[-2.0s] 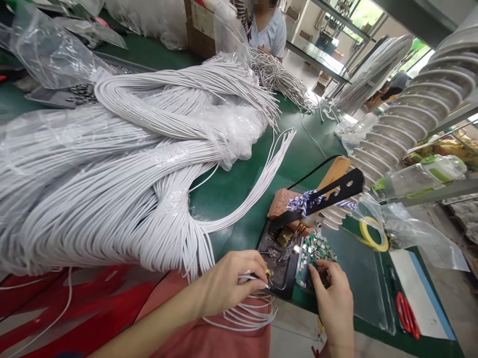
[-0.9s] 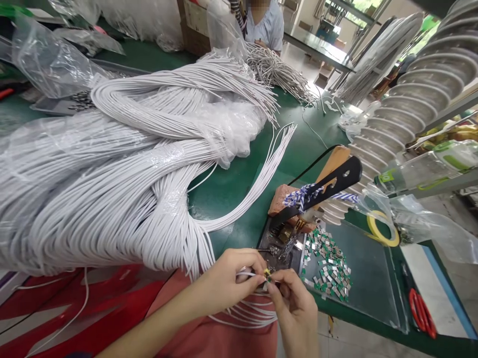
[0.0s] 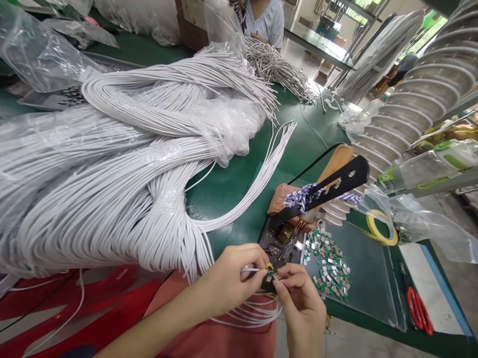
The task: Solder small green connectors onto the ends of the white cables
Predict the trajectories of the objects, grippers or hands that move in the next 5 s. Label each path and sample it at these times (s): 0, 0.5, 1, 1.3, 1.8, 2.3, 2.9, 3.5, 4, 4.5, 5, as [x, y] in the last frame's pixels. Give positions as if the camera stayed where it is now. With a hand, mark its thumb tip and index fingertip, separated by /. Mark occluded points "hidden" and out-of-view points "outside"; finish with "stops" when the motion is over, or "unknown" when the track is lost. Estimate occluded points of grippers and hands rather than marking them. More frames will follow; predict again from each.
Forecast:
white cable: [252, 270] [255, 267] [252, 266] [250, 266] [251, 270] [251, 271] [254, 270] [243, 281] [245, 341] hidden hidden
small green connector: [270, 276] [275, 274] [272, 274] [269, 272] [273, 272] [272, 266] [274, 264] [263, 274] hidden hidden hidden
left hand: [262, 271]/[260, 282] [268, 267]/[267, 279] [266, 268]/[262, 279] [263, 267]/[261, 279] [264, 269]/[263, 284] [267, 268]/[260, 284] [268, 266]/[270, 282] [256, 276]/[251, 295] [255, 306]/[254, 328] unknown
right hand: [278, 281]/[281, 290] [280, 277]/[282, 286] [287, 274]/[288, 283] [271, 275]/[273, 282] [278, 275]/[278, 276] [292, 280]/[288, 288] [280, 277]/[279, 281] [271, 289]/[271, 294] [308, 341]/[300, 336] [253, 332]/[250, 337] [267, 286]/[266, 289]

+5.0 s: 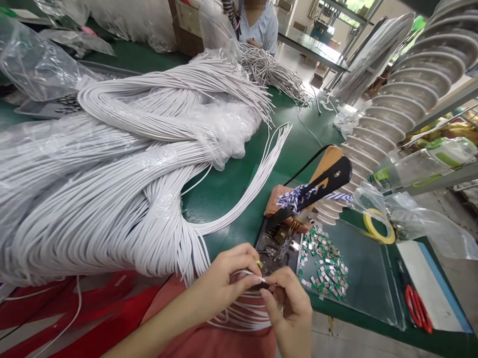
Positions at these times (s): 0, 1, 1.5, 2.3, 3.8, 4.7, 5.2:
white cable: [248, 273] [251, 282] [252, 284] [245, 278] [255, 273] [252, 271] [249, 271]
left hand: [261, 277]/[259, 287] [261, 289]/[267, 295] [260, 290]/[267, 294] [258, 279]/[257, 291] [263, 270]/[265, 282] stops
right hand: [264, 288]/[263, 291] [283, 292]/[279, 297] [321, 266]/[320, 268] [270, 285]/[269, 285] [280, 276]/[279, 286] [284, 276]/[283, 283] [273, 276]/[270, 279]

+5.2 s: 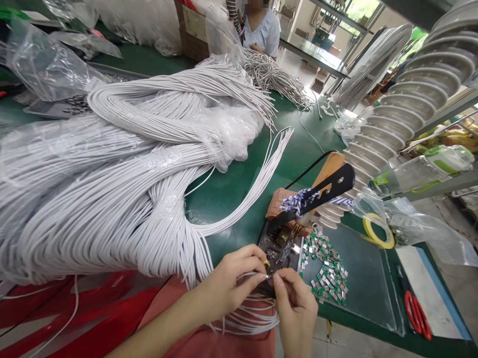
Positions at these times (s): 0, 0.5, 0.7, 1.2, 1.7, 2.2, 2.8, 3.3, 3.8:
white cable: [250, 273] [249, 279] [247, 280] [251, 276] [245, 281] [258, 325] hidden hidden hidden
small green connector: [270, 278] [271, 274] [270, 271] [273, 268] [268, 270] hidden hidden hidden hidden
bunch of white cables with connectors: [248, 318] [248, 318] [248, 318] [248, 318] [248, 318] [248, 318] [247, 317] [239, 311] hidden
left hand: [262, 274]/[264, 286] [262, 275]/[262, 292] [263, 275]/[261, 289] [266, 269]/[262, 285] [260, 272]/[257, 288] [259, 331]/[268, 339] [235, 324]/[251, 294] [238, 331]/[249, 309] unknown
right hand: [274, 278]/[271, 281] [274, 278]/[277, 280] [284, 281]/[285, 288] [278, 279]/[278, 283] [284, 285]/[283, 291] [276, 324]/[275, 336] outside/[420, 349] [406, 324]/[379, 310] [353, 336]/[334, 328]

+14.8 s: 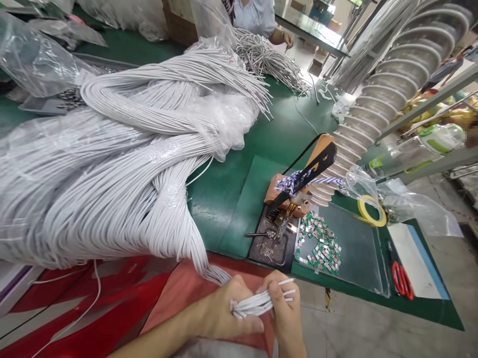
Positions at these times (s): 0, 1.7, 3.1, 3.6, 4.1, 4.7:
bunch of bare-ended white cables: [255, 303] [272, 319] [235, 279] [221, 289] [202, 303] [249, 304]
left hand: [264, 334]/[233, 321] [277, 308]/[291, 298] [222, 250]/[232, 263] unknown
right hand: [270, 281]/[257, 297] [301, 304]/[288, 311] [282, 294]/[273, 297] unknown

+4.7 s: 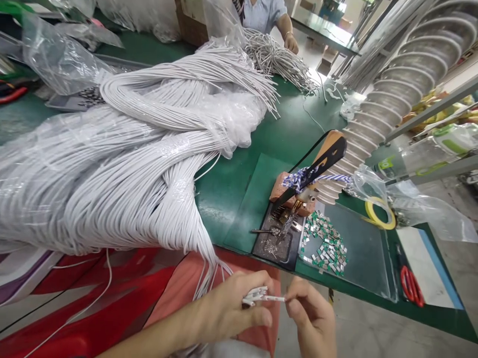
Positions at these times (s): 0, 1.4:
left hand: [278, 323]/[271, 311] [270, 332]/[263, 324]

